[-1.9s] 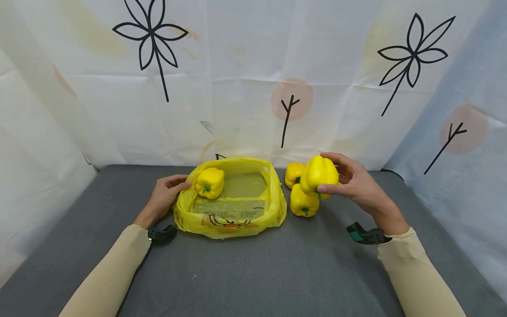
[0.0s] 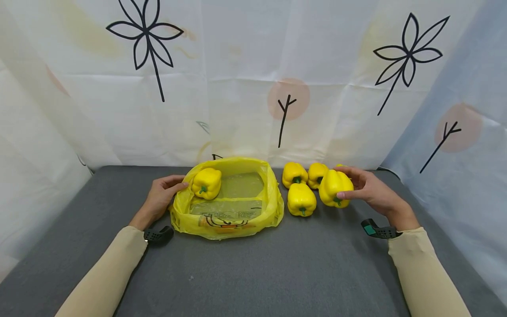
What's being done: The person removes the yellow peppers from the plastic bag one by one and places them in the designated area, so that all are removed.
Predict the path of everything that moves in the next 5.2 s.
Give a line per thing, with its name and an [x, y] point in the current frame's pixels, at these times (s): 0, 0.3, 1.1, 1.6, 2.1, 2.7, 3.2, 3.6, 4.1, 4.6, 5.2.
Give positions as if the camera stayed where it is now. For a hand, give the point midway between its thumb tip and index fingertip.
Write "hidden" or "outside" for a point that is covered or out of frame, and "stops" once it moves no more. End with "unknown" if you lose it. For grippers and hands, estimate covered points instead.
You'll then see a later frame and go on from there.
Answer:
yellow bell pepper: [335, 188] [334, 194] [331, 200] stops
right hand: [335, 182] [333, 187] [328, 195] [327, 195] [325, 196] [326, 195] [329, 191] [331, 189] [334, 184] [333, 178] [327, 177]

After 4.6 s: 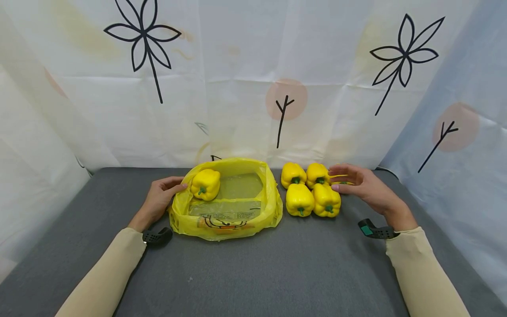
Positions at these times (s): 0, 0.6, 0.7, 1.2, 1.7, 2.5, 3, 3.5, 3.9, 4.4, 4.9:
right hand: [331, 178] [325, 177] [323, 177] [306, 172] [284, 165] [258, 155] [244, 153] [226, 158] [217, 166] [210, 171] [207, 174]

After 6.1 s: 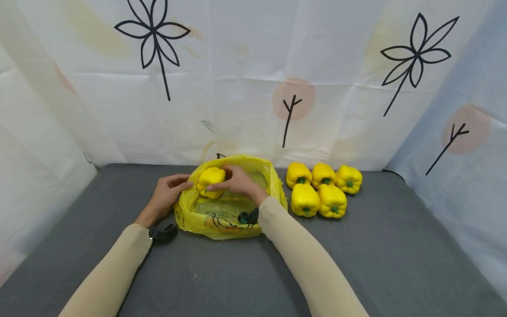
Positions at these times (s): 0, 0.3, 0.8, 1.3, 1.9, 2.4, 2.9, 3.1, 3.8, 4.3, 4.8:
yellow bell pepper: [211, 182] [212, 183] [212, 180] [215, 173] [226, 169] [236, 169] [251, 172] [258, 173] [290, 172] [313, 172] [332, 174]
right hand: [210, 179] [212, 178] [211, 176] [215, 169] [227, 166] [238, 166] [254, 168] [260, 170] [294, 170] [313, 169] [333, 171]

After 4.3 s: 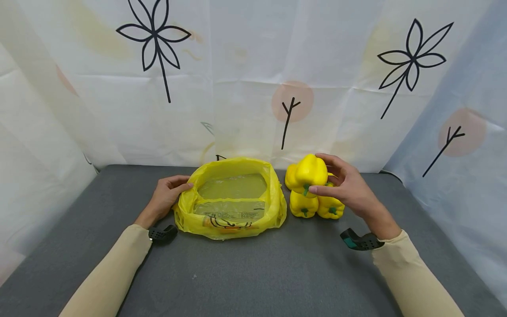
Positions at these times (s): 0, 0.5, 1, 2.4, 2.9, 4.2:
yellow bell pepper: [311, 173] [330, 175] [343, 178] [367, 192] [362, 204] [358, 204]
right hand: [312, 171] [331, 173] [347, 176] [371, 188] [364, 201] [360, 200]

